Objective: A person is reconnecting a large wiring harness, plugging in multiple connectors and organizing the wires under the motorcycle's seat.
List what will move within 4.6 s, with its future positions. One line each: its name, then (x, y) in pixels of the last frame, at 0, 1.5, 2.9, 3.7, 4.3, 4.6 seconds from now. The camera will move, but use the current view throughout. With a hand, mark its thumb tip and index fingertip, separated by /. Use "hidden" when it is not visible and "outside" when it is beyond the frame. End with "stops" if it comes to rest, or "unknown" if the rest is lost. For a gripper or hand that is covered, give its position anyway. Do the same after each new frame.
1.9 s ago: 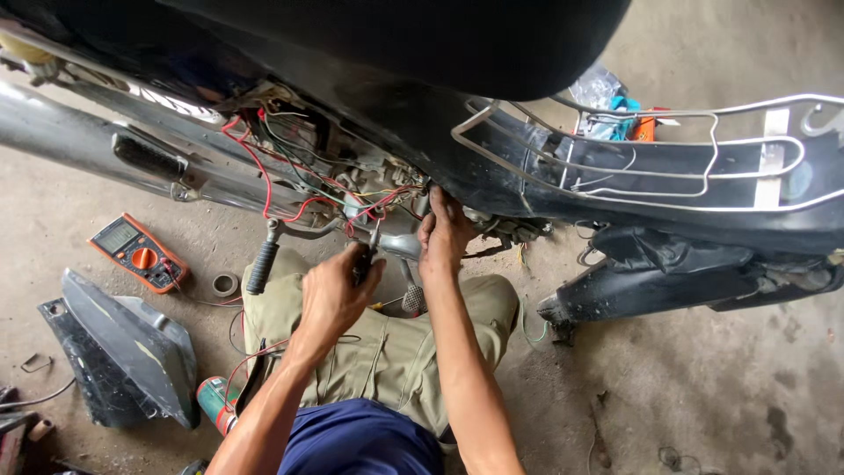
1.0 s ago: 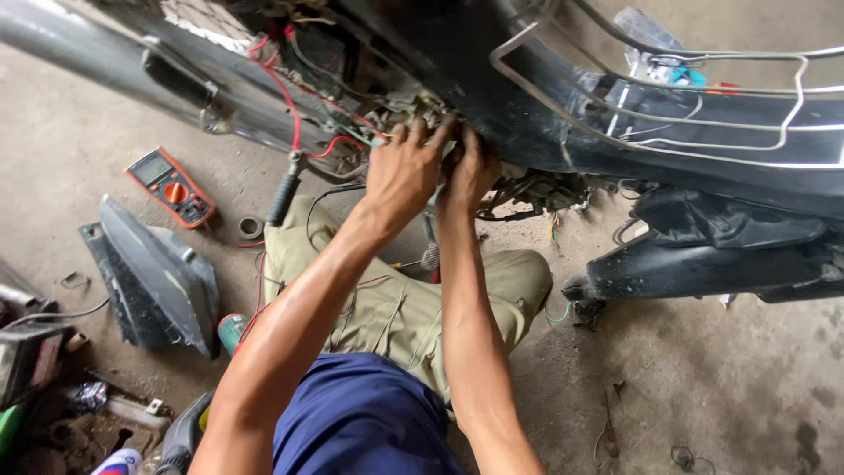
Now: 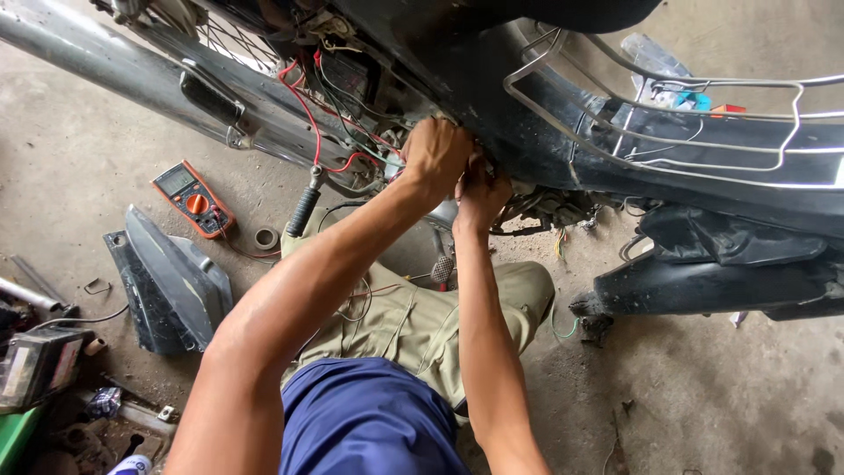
wiring harness connector: hidden hidden (475, 163) (457, 145) stops
left hand: (453, 153)/(449, 168) (438, 151)/(444, 151) (424, 154)/(429, 148) (446, 172)/(452, 172) (448, 178)/(451, 185) (444, 182)/(450, 181)
right hand: (480, 158)/(473, 159) (481, 154)/(470, 175) (481, 179)/(478, 178) (458, 164)/(463, 146) (454, 171)/(470, 150) (449, 165)/(470, 151)

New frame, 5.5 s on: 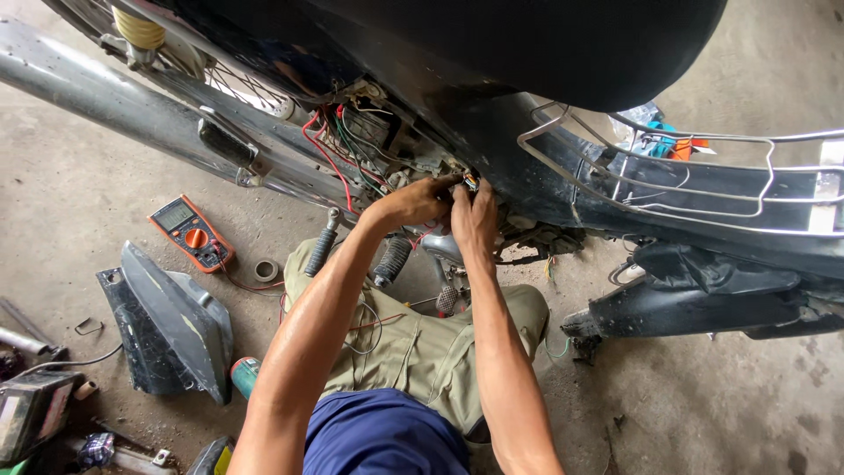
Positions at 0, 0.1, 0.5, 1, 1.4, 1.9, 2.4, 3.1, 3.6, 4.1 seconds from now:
left hand: (454, 224)/(465, 211) (454, 220)/(465, 206) (454, 217)/(466, 199) (457, 214)/(457, 218) (450, 199)/(453, 191) (459, 202)/(471, 188) (452, 187)/(454, 188) (456, 208)/(463, 209) (352, 279)/(336, 266) (309, 316)/(308, 305)
right hand: (459, 194)/(482, 176) (455, 198)/(480, 182) (459, 195)/(469, 183) (446, 196)/(478, 185) (456, 179)/(476, 186) (453, 205)/(467, 184) (449, 206)/(455, 198) (448, 211)/(463, 184) (459, 218)/(480, 191) (400, 266)/(416, 249)

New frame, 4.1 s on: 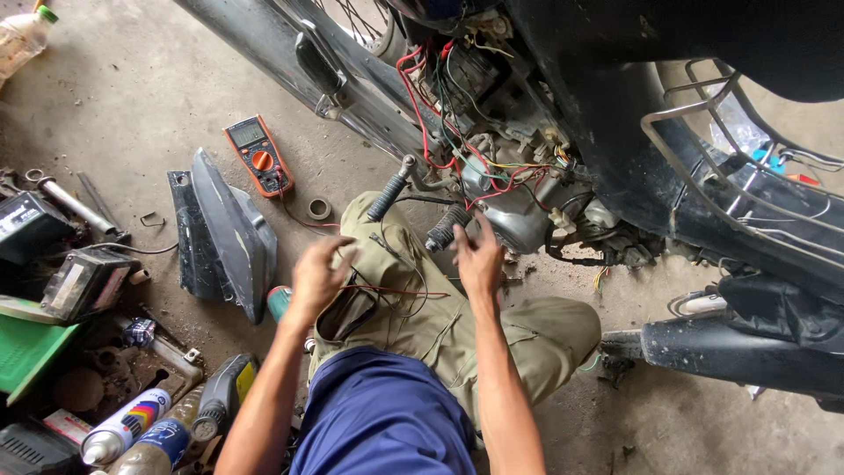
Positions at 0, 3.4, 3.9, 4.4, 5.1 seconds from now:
orange digital multimeter: (259, 156) hidden hidden hidden outside

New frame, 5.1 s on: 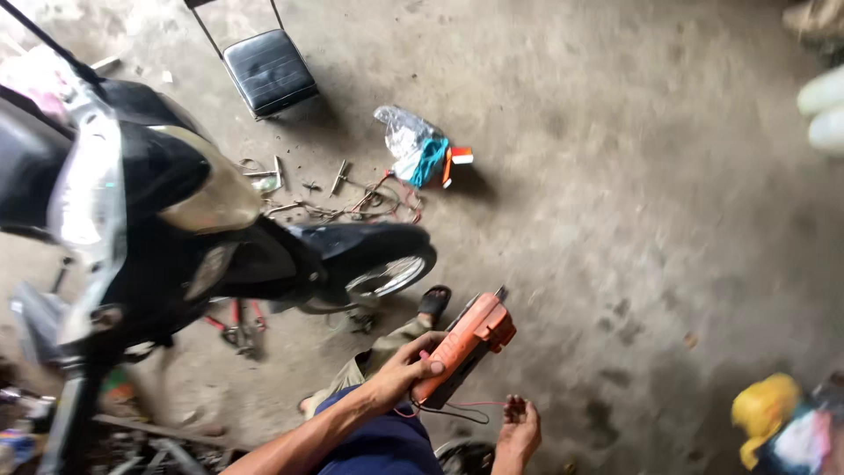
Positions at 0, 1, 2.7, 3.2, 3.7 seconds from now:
orange digital multimeter: (462, 348) (491, 15) (184, 86) (202, 121) (165, 63)
small black padded chair: (268, 69) (268, 69) (274, 90) (260, 113) (246, 137)
left hand: (441, 373)/(456, 346) (490, 67)/(481, 66) (213, 84)/(213, 101) (222, 112)/(223, 128) (205, 74)/(192, 81)
right hand: (533, 405)/(526, 402) (559, 53)/(555, 56) (193, 28)/(183, 28) unknown

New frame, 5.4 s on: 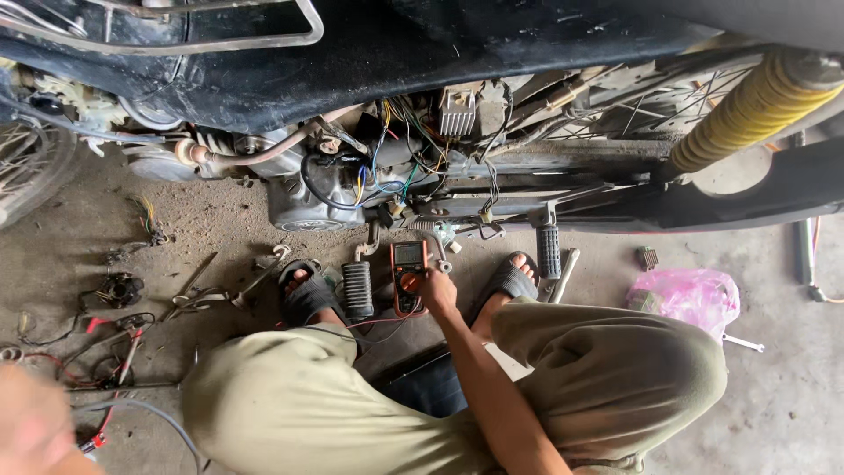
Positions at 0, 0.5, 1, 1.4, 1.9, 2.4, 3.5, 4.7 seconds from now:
orange digital multimeter: (410, 277) (394, 282) stops
black test probe: hidden (307, 210) (298, 224) (307, 221) (304, 219) (342, 225) (349, 202) (253, 192)
small grey module with white plug: (386, 211) (394, 212) (397, 233) (402, 235) (382, 231) (371, 220) (361, 210) (310, 176)
left hand: (125, 301)/(89, 406) (310, 232)/(310, 205) (294, 247)/(298, 220) (296, 249)/(301, 220) (314, 233)/(297, 232) (341, 243)/(355, 218) (351, 233)/(340, 186) (272, 198)/(267, 178)
right hand: (412, 281)/(418, 277) (381, 237)/(413, 204) (403, 259)/(418, 234) (397, 262)/(414, 236) (375, 257)/(383, 237) (385, 263)/(366, 243) (391, 231)/(379, 215) (342, 200)/(368, 179)

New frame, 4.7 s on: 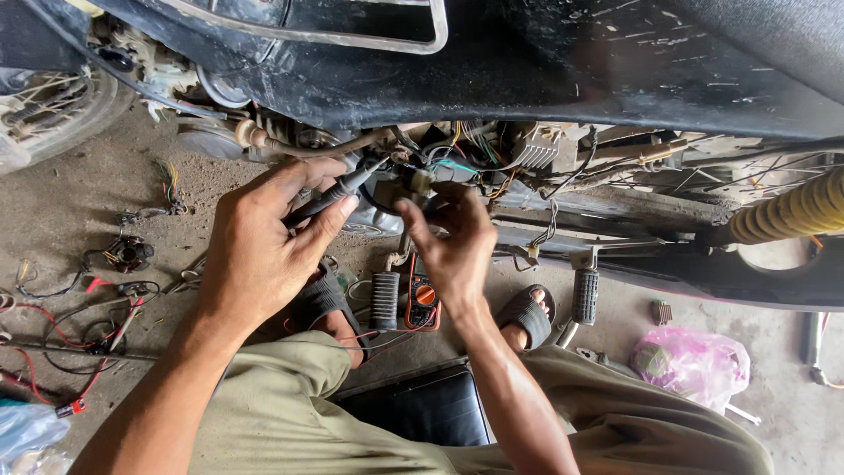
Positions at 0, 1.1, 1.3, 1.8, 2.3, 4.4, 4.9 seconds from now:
orange digital multimeter: (422, 296) (422, 296) (422, 296) (422, 296) (422, 296) outside (628, 467)
black test probe: (330, 197) (348, 209) (352, 215) (356, 224) (407, 278) outside outside
small grey module with white plug: (398, 193) (382, 174) stops
left hand: (348, 206)/(345, 184) (362, 224)/(359, 195) (368, 229)/(365, 195) (369, 241)/(368, 209) (398, 296)/(398, 264) outside outside
right hand: (403, 215)/(431, 197) (400, 218)/(413, 205) (405, 214)/(409, 208) (393, 254)/(412, 221) (441, 303)/(445, 305) outside outside

